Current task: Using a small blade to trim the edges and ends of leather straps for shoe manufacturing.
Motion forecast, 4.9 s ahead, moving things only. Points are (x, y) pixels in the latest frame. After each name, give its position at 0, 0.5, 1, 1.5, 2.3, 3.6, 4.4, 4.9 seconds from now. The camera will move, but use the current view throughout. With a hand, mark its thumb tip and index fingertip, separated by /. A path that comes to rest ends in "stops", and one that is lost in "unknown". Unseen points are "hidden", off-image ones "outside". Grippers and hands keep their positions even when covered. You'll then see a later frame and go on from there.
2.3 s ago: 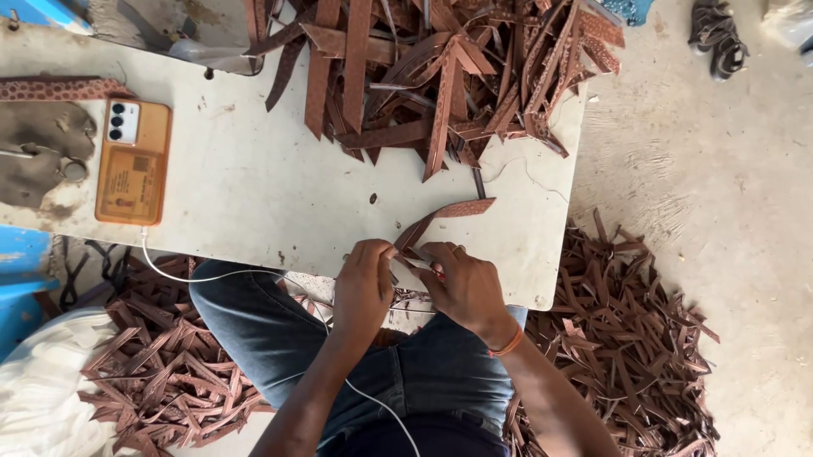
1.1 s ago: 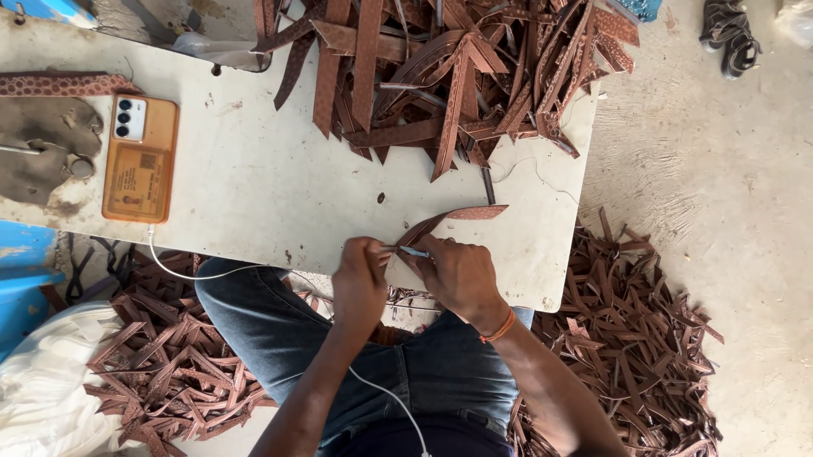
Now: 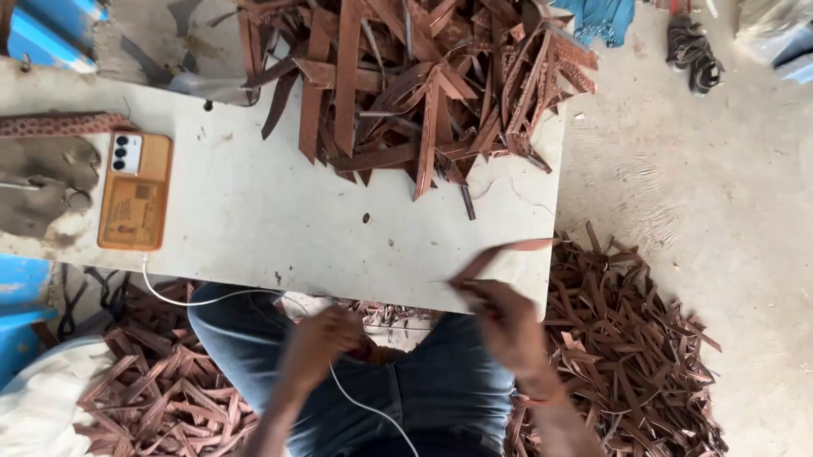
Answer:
small metal thread snips with red grip: (475, 293) (429, 105) (417, 266) (440, 299) (467, 259) (476, 273) (435, 258) (431, 257)
brown leather V-shaped strap: (480, 260) (2, 429) hidden hidden hidden hidden hidden hidden
brown leather V-shaped strap: (431, 112) (421, 107) (400, 257) (418, 265) (404, 246) (434, 228) stops
left hand: (339, 318)/(350, 314) (363, 327)/(359, 317) (376, 269)/(363, 243) (412, 279)/(422, 261) (400, 268)/(416, 263) (417, 264)/(415, 255) (414, 255)/(411, 257) (406, 253)/(403, 261)
right hand: (474, 301)/(465, 290) (404, 119)/(434, 100) (437, 251)/(425, 225) (453, 285)/(438, 266) (452, 263)/(458, 228) (450, 270)/(464, 248) (430, 259)/(438, 254) (425, 261)/(438, 253)

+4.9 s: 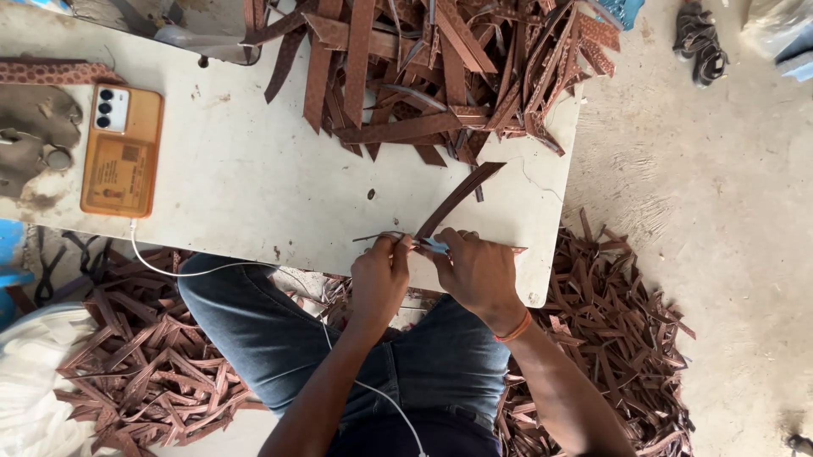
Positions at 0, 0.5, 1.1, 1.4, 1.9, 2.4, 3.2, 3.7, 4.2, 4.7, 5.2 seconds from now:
small metal thread snips with red grip: (434, 246) (434, 248) (434, 245) (434, 242) (429, 246) (469, 292) (412, 214) (469, 190) (456, 236) stops
brown leather V-shaped strap: (436, 220) (437, 220) (436, 219) (437, 218) (436, 220) (467, 253) outside hidden hidden hidden hidden
brown leather V-shaped strap with grey tab: (424, 126) (424, 126) (424, 126) (424, 126) (424, 126) (424, 126) (424, 126) (455, 153) (435, 207) stops
left hand: (408, 240)/(404, 249) (399, 237)/(402, 244) (400, 236)/(402, 242) (400, 236)/(402, 242) (395, 238)/(401, 244) (273, 245)/(289, 249) (370, 318)/(367, 302) (399, 342)/(408, 347) (454, 410)/(464, 422) (321, 370)/(329, 374) (313, 395)/(319, 394)
right hand: (429, 251)/(442, 243) (430, 252)/(441, 242) (427, 250)/(446, 244) (426, 249)/(443, 240) (430, 250)/(441, 243) (464, 291)/(458, 283) (385, 227)/(382, 189) (445, 175)/(446, 176) (429, 232)/(432, 229) (433, 230)/(436, 230) (430, 231)/(436, 234)

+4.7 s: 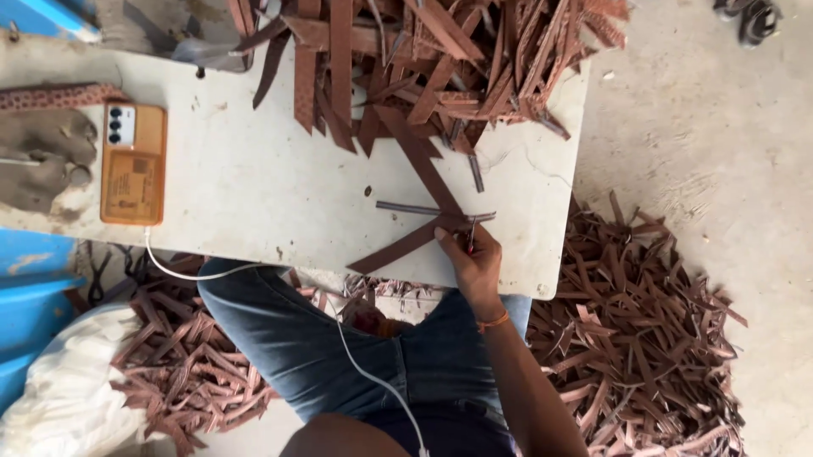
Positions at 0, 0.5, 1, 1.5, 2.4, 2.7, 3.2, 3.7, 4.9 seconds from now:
small metal thread snips with red grip: (471, 236) (468, 241) (471, 236) (594, 272) (488, 271) (505, 249) (504, 251) (485, 275) (460, 261)
brown leather V-shaped strap with grey tab: (447, 208) (445, 211) (449, 207) (605, 176) (444, 232) (454, 227) (445, 227) (459, 231) (456, 225)
left hand: (332, 377)/(341, 380) (324, 401)/(331, 400) (332, 410)/(337, 407) (340, 392)/(342, 387) (427, 265)/(425, 255) (440, 260)/(442, 246) (446, 258)/(442, 247) (454, 260)/(447, 248) (440, 250)/(440, 250)
right hand: (440, 232)/(444, 232) (438, 233)/(445, 236) (441, 229)/(445, 230) (575, 227)/(583, 234) (470, 266)/(472, 246) (505, 245)/(506, 216) (502, 246)/(506, 226) (457, 275)/(455, 268) (465, 266)/(465, 253)

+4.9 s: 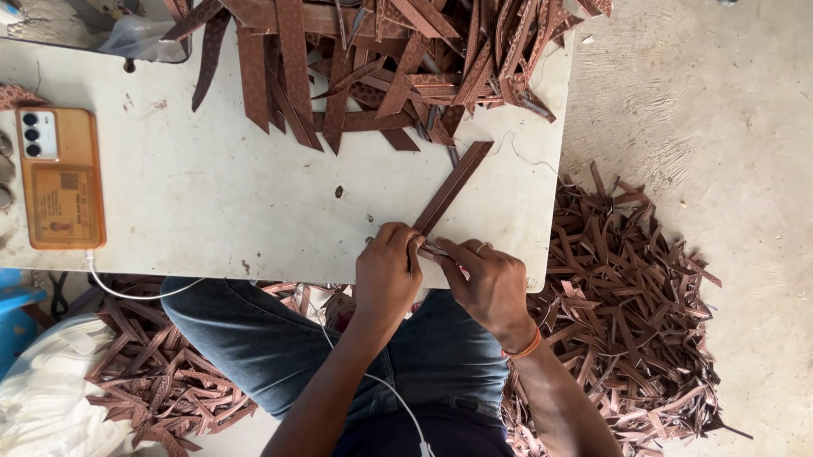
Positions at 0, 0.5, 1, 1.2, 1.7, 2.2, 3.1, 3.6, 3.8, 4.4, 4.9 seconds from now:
left hand: (416, 240)/(416, 239) (418, 241)/(416, 240) (418, 238)/(414, 238) (411, 236)/(408, 239) (413, 239)/(410, 239) (410, 236)/(408, 238) (386, 232)/(390, 235) (392, 234)/(394, 238) stops
right hand: (442, 256)/(441, 242) (441, 257)/(441, 242) (442, 251)/(442, 243) (442, 252)/(441, 242) (439, 250)/(441, 236) (440, 243)/(439, 238) (441, 248)/(438, 244) (424, 249)/(432, 237) stops

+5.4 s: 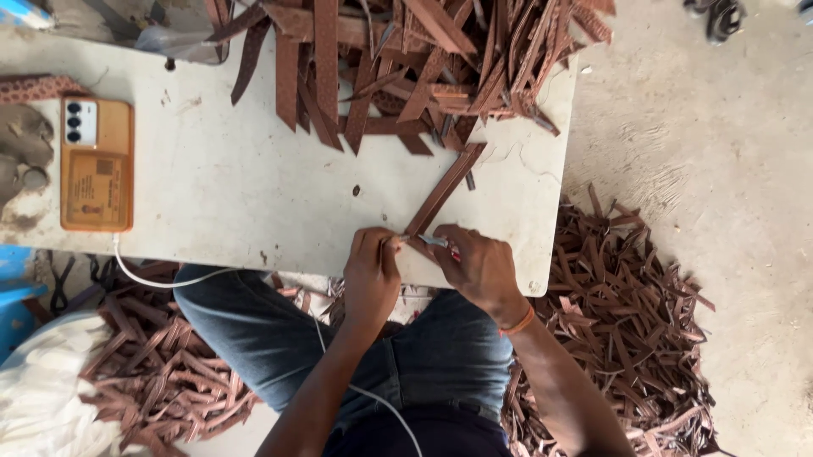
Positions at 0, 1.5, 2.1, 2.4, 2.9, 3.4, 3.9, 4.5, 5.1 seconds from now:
small metal thread snips with red grip: (437, 242) (427, 235) (422, 243) (421, 241) (433, 290) (488, 201) (543, 111) (438, 302) (461, 226)
brown leather V-shaped strap with grey tab: (423, 217) (423, 213) (422, 215) (421, 214) (446, 253) (320, 292) hidden hidden hidden
curved brown leather V-shaped strap: hidden hidden hidden hidden hidden hidden (537, 77) (376, 212) (243, 238)
narrow stitched brown leather strap: hidden hidden hidden hidden hidden hidden (549, 68) (477, 194) (461, 166)
left hand: (389, 236)/(393, 238) (382, 231)/(389, 235) (381, 228)/(387, 232) (382, 228)/(388, 232) (367, 258)/(377, 250) (363, 313)/(367, 300) (369, 303)/(363, 302) (369, 244)/(375, 226) (259, 278)/(282, 267)
right hand: (434, 245)/(438, 234) (426, 242)/(426, 231) (420, 247)/(425, 234) (421, 246)/(424, 233) (419, 289)/(428, 270) (350, 367)/(327, 326) (521, 101)/(550, 85) (423, 302)/(420, 283) (448, 228)/(454, 203)

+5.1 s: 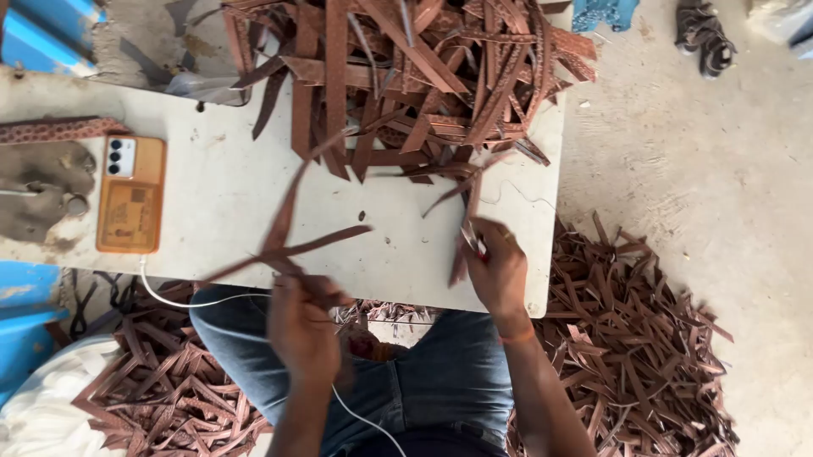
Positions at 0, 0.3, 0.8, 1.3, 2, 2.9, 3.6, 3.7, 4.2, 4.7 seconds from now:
small metal thread snips with red grip: (474, 242) (505, 280) (452, 267) (438, 275) (458, 309) (447, 275) (452, 281) (451, 278) stops
curved brown leather V-shaped strap: (276, 246) (371, 267) (425, 259) (437, 240) (438, 240) (438, 243) stops
left hand: (288, 283)/(308, 274) (378, 280)/(374, 252) (427, 292)/(417, 292) (428, 283)/(425, 260) (430, 266)/(424, 264) (423, 264)/(423, 269) (418, 261)/(413, 267) (419, 262)/(416, 263) (422, 270)/(421, 268) (419, 262)/(414, 262)
right hand: (461, 244)/(467, 221) (489, 270)/(467, 264) (437, 268)/(442, 247) (440, 280)/(441, 264) (457, 305)/(451, 289) (448, 280)/(449, 265) (445, 278)/(446, 265) stops

